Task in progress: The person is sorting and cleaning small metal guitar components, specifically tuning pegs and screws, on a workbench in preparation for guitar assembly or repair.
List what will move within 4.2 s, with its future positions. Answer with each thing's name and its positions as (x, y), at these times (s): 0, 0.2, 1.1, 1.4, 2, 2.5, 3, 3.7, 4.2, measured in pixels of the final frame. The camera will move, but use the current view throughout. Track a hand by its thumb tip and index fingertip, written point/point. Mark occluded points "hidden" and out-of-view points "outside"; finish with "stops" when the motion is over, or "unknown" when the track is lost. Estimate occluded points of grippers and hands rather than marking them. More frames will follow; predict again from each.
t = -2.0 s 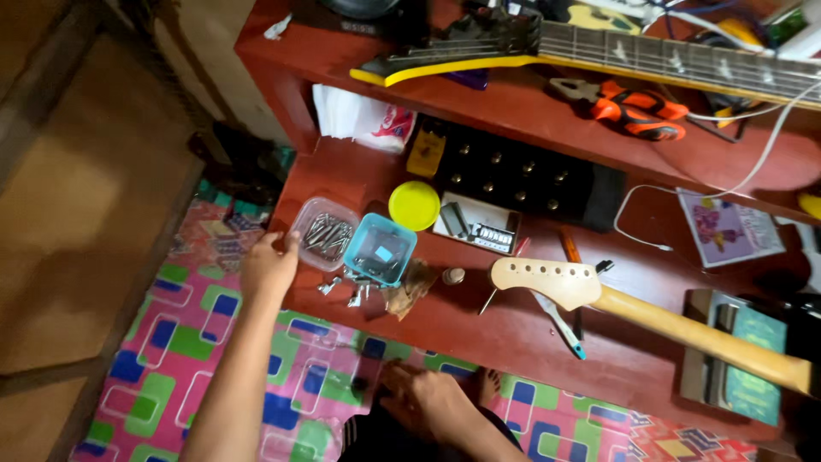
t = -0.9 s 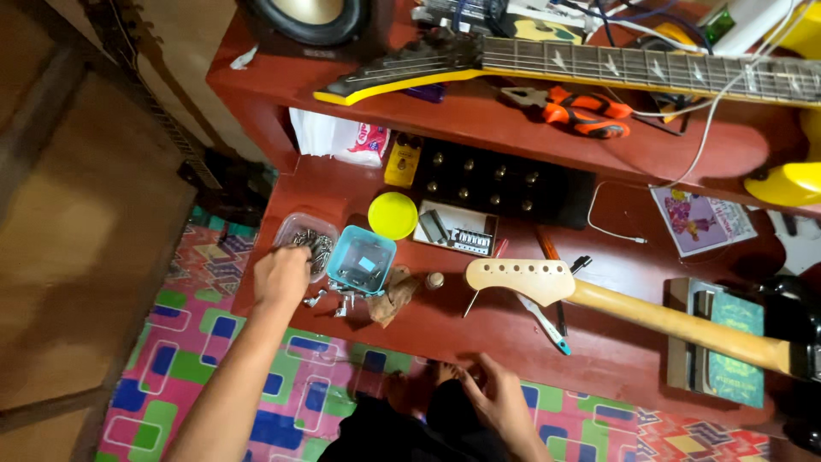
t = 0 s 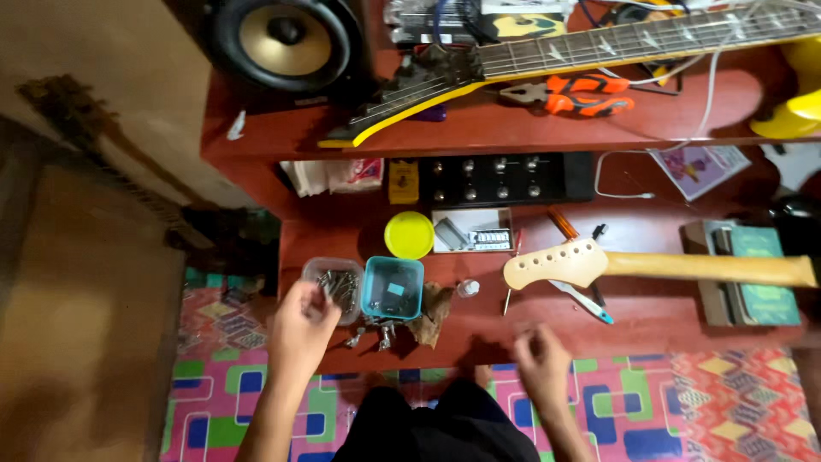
white and teal paintbrush: (584, 300) (573, 293) (545, 358) (555, 350) (534, 367) (541, 357) (543, 357) (536, 363) (492, 398)
metal spring: (321, 298) (366, 335) hidden hidden (477, 348) (483, 342) (478, 352) (464, 350) (454, 348)
left hand: (333, 307)/(326, 300) (372, 348)/(376, 323) (516, 357)/(516, 325) (520, 355)/(516, 331) (492, 346)/(487, 345) (491, 348)/(487, 343) (493, 351)/(484, 356) (511, 374)/(513, 370) (451, 348)/(450, 341)
right hand: (524, 338)/(522, 343) (567, 315)/(575, 293) (576, 377)/(551, 352) (594, 376)/(567, 343) (558, 395)/(537, 368) (561, 378)/(551, 374) (559, 375)/(548, 398) (564, 382)/(541, 367) (516, 404)/(494, 396)

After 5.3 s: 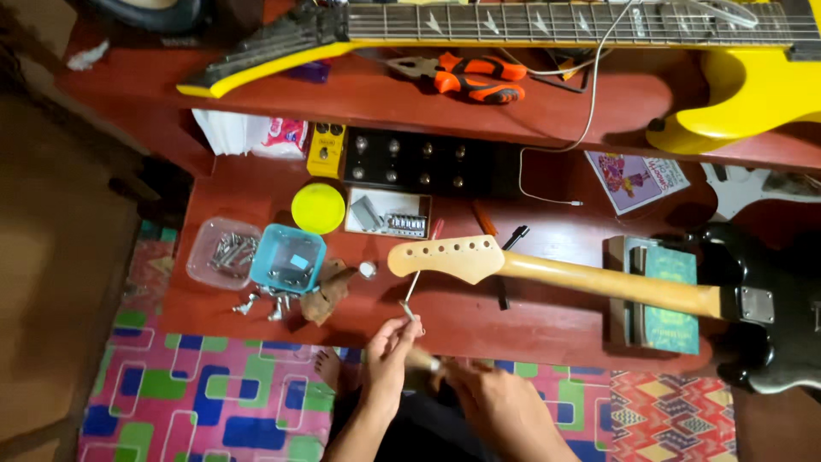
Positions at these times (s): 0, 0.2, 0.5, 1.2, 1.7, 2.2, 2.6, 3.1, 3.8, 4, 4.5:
white and teal paintbrush: (434, 366) (452, 353) (448, 331) (451, 292) (446, 306) stops
small clear bottle with white cap: (367, 269) (367, 269) (367, 269) (367, 269) (367, 269) (355, 275) (391, 360) (427, 355) (433, 346) (433, 344) (426, 347)
metal spring: (409, 313) (416, 316) (416, 334) (383, 321) (383, 320) (432, 362) (408, 345) (432, 349) (439, 350) (438, 349) (433, 346)
left hand: (415, 324)/(418, 320) (414, 328)/(426, 320) (410, 345)/(423, 340) (369, 325)/(374, 326) (378, 324)/(382, 325) (356, 278)/(354, 263) (389, 370)/(390, 339) (422, 364)/(437, 346) (430, 355)/(444, 335) (429, 351)/(441, 333) (422, 355)/(434, 333)
right hand: (453, 381)/(444, 382) (476, 369)/(456, 354) (478, 365)/(457, 320) (456, 321)/(449, 284) (389, 319)/(388, 318) (434, 349)/(443, 326) (412, 352)/(407, 320) (441, 353)/(439, 324) (448, 349)/(445, 320) (447, 350)/(445, 320) (431, 359)/(440, 325)

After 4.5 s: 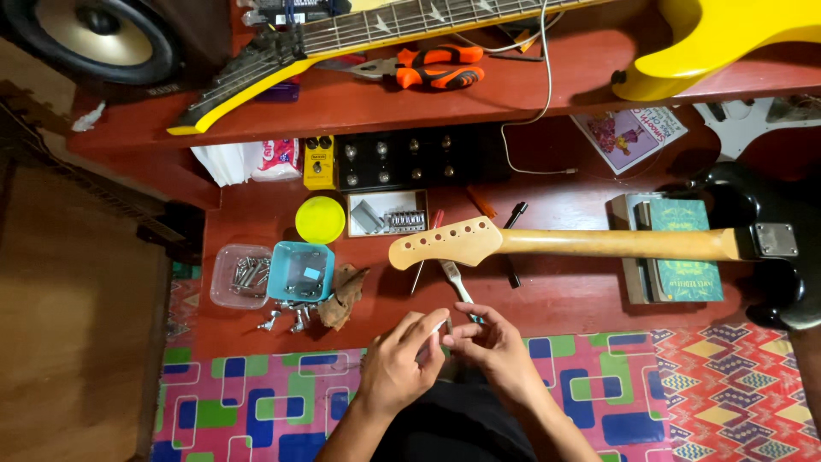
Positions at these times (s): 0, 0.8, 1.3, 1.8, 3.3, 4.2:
small clear bottle with white cap: (439, 329) (408, 319) (391, 266) stops
brown rag: (343, 298) (343, 298) (343, 298) (343, 298) (391, 343) (243, 355)
left hand: (435, 336)/(443, 313) (403, 329)/(415, 305) (395, 278)/(391, 265) (398, 285)/(374, 263) (387, 343)/(388, 332) (251, 337)/(246, 324)
right hand: (448, 341)/(454, 308) (435, 339)/(452, 315) (445, 348)/(451, 334) (454, 345)/(456, 329) (396, 360)/(395, 352) (340, 315)/(334, 306)

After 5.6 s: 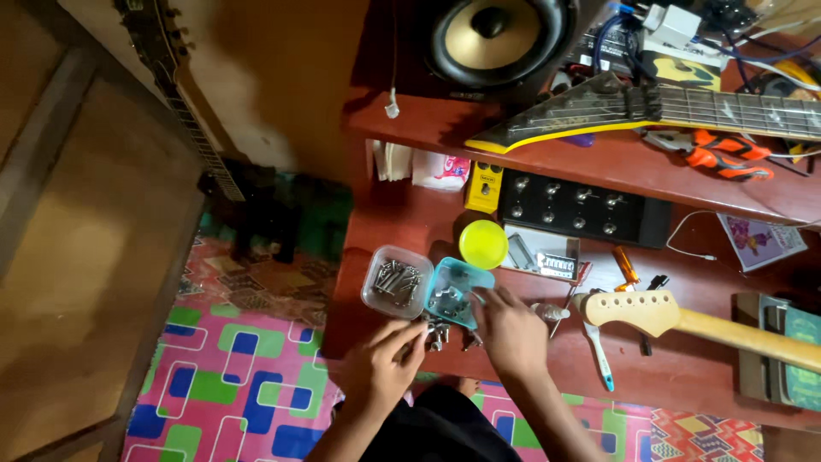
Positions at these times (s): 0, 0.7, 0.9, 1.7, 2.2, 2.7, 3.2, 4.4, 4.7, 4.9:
clear plastic tub of screws and springs: (396, 281) (396, 281) (396, 281) (398, 284) (392, 294) (394, 300) (395, 299) (410, 291) stops
blue plastic tub: (457, 290) (457, 290) (457, 290) (458, 293) (460, 276) (407, 223) stops
brown rag: hidden hidden hidden hidden hidden hidden (366, 357) (397, 325) (406, 315) (385, 299)
chrome tuning peg: (437, 339) (437, 339) (437, 339) (437, 339) (437, 339) (437, 339) (438, 341) (461, 323) (437, 323) (418, 304)
chrome tuning peg: (470, 340) (481, 339) (500, 324) hidden hidden hidden hidden hidden hidden hidden
left hand: (420, 333)/(425, 325) (453, 284)/(448, 293) (455, 288)/(458, 274) (378, 302)/(353, 289) (364, 315)/(362, 306) (363, 312)/(361, 317) (367, 318)/(367, 308) (448, 332)/(441, 302) (431, 320)/(430, 301) (412, 300)/(413, 293)
right hand: (470, 300)/(476, 292) (486, 344)/(480, 336) (509, 336)/(503, 325) (479, 299)/(504, 276) (487, 286)/(486, 277) (433, 230)/(432, 234) (433, 350)/(434, 313) (471, 324)/(459, 302) (441, 308)/(439, 290) (419, 320)/(425, 286)

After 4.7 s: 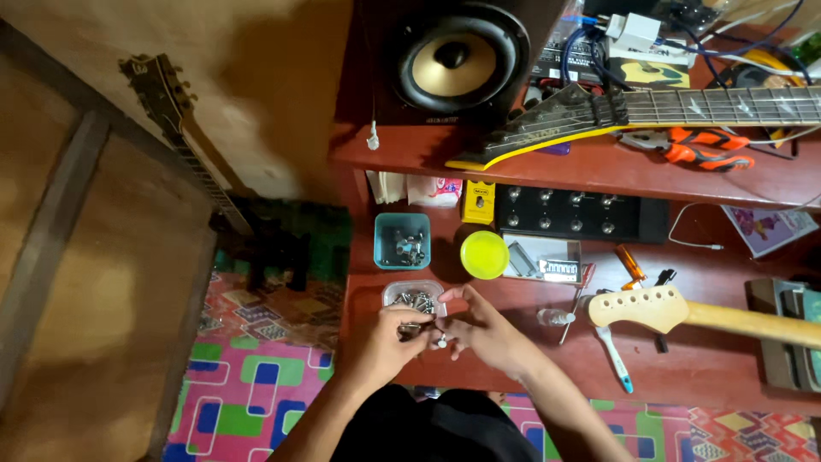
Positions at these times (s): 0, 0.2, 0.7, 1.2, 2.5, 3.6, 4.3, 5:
blue plastic tub: (403, 240) (403, 240) (403, 240) (403, 240) (403, 240) (403, 241) (417, 262) (424, 299)
brown rag: (408, 332) (386, 319) (374, 324) (380, 294) (444, 410) (383, 296) (390, 312) (381, 326)
chrome tuning peg: (440, 338) (419, 321) (404, 264) hidden hidden hidden hidden hidden
chrome tuning peg: (438, 334) (438, 334) (438, 334) (438, 334) (464, 329) (417, 242) hidden hidden
left hand: (433, 335)/(431, 317) (411, 317)/(413, 310) (402, 264)/(402, 270) (374, 258)/(375, 253) (445, 378)/(439, 380) (381, 260)/(382, 274) (384, 280)/(386, 267) (392, 319)/(396, 328)
right hand: (442, 322)/(439, 305) (420, 336)/(424, 302) (404, 267)/(399, 247) (396, 241)/(401, 248) (469, 343)/(464, 338) (426, 261)/(427, 254) (437, 272)/(448, 275) (445, 312)/(435, 306)

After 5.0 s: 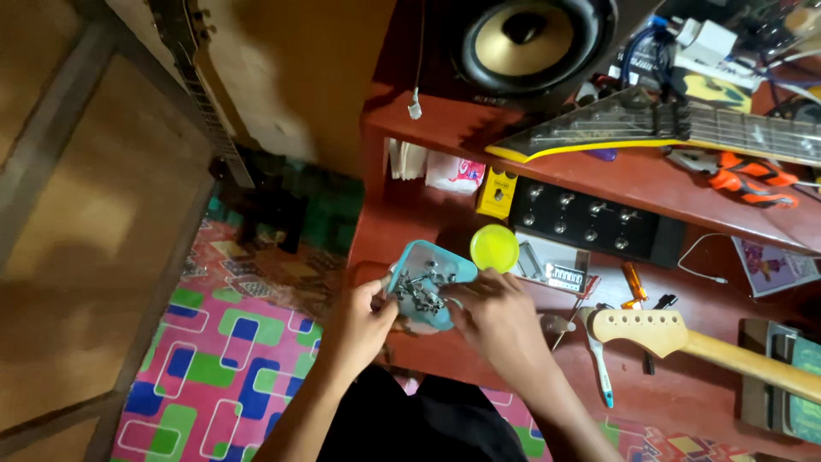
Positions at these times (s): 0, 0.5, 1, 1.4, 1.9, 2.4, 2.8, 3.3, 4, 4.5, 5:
blue plastic tub: (430, 285) (407, 221) (419, 222) stops
brown rag: (382, 305) (356, 270) (362, 269) (380, 351) (497, 410) (581, 427) (597, 452) (546, 412) (512, 373) (532, 371) (540, 378)
metal spring: hidden hidden hidden hidden hidden hidden hidden (536, 393) (527, 373) (521, 358) (530, 371)
left hand: (394, 301)/(397, 310) (382, 232)/(381, 238) (371, 226)/(378, 238) (368, 339)/(380, 330) (486, 409)/(495, 390) (570, 420)/(571, 411) (583, 448)/(585, 427) (543, 399)/(540, 395) (496, 369)/(488, 373) (524, 361)/(511, 370) (529, 380)/(520, 388)
right hand: (451, 303)/(442, 295) (436, 246)/(461, 222) (437, 238)/(443, 240) (394, 350)/(387, 334) (511, 390)/(504, 384) (600, 417)/(597, 425) (600, 423)/(599, 432) (547, 394)/(535, 387) (528, 345)/(538, 377) (539, 375)/(547, 381) (550, 366)/(544, 389)

